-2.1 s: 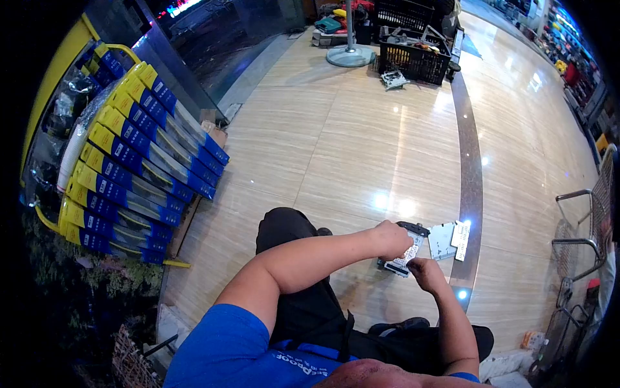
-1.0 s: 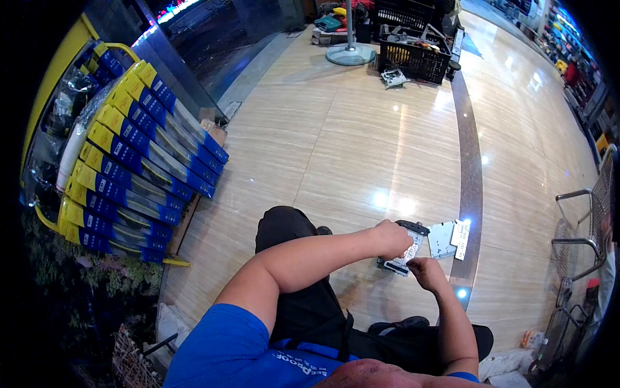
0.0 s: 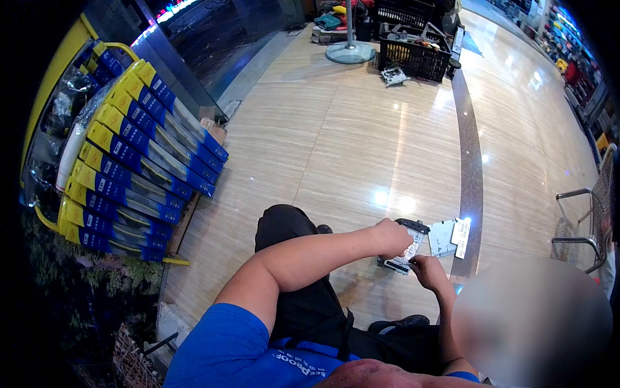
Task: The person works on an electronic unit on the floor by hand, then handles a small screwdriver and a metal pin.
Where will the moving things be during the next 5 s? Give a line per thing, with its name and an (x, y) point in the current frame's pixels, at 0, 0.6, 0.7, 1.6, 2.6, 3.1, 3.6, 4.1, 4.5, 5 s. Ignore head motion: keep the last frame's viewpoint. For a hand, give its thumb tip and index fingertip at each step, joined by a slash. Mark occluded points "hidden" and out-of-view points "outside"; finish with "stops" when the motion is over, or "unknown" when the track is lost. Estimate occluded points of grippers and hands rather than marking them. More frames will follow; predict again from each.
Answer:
left hand: (393, 251)/(396, 247) (400, 254)/(401, 243) (401, 256)/(402, 244) (405, 260)/(414, 245) (402, 261)/(411, 246) stops

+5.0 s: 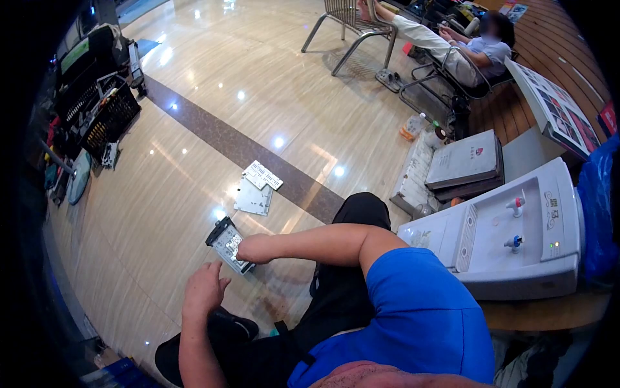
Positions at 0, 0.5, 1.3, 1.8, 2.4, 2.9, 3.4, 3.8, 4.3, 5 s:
left hand: (227, 281)/(218, 265) (227, 281)/(218, 265) (227, 281)/(218, 264) (227, 282)/(218, 264) (227, 283)/(219, 265) (223, 281)/(213, 266) (227, 278)/(216, 260) (227, 291)/(215, 276) (236, 294)/(229, 282) (242, 289)/(234, 280)

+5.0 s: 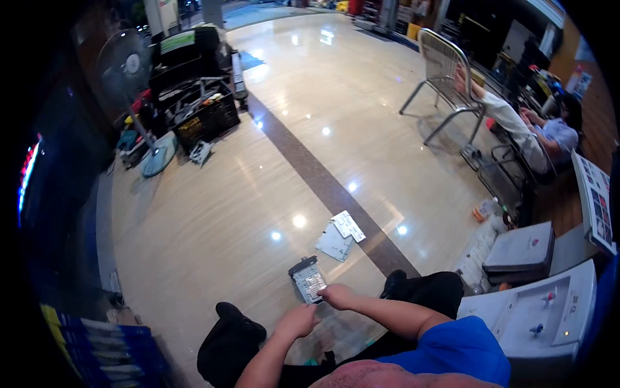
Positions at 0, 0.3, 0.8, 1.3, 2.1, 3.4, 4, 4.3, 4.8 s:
left hand: (319, 321)/(313, 312) (331, 325)/(324, 315) (333, 321)/(327, 308) (342, 319)/(337, 306) (339, 324)/(333, 312) (341, 322)/(333, 312) (343, 328)/(335, 320) (340, 327)/(331, 318) (337, 329)/(330, 319)

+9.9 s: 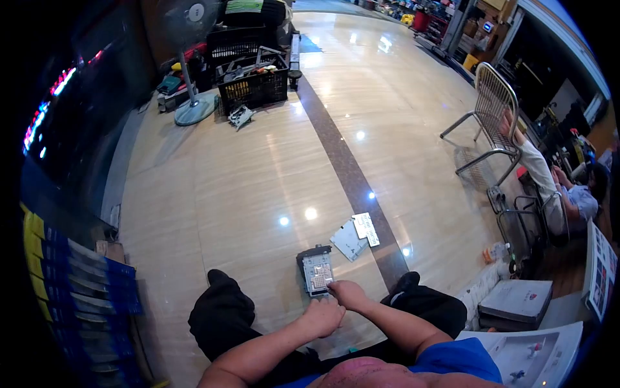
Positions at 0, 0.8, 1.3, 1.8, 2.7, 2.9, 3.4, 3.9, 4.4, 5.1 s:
right hand: (329, 291)/(330, 288) (332, 296)/(330, 289) (334, 295)/(331, 291) (330, 303)/(324, 295) (330, 295)/(333, 293) (332, 296)/(330, 293) (331, 291)/(331, 290) (329, 293)/(333, 291) (332, 295)/(336, 293) (338, 289)/(340, 289)

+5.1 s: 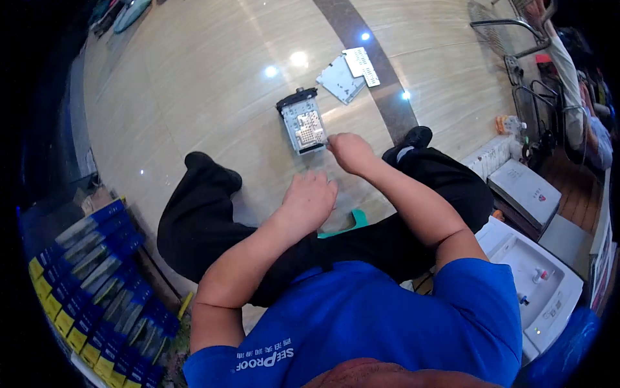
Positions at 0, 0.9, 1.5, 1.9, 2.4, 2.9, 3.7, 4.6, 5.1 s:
right hand: (330, 147)/(333, 147) (333, 140)/(337, 139) (334, 138)/(330, 134) (325, 142)/(322, 137) (322, 143)/(325, 140) (323, 143)/(320, 136) (328, 145)/(324, 138) (327, 146)/(323, 139) (325, 142)/(328, 140)

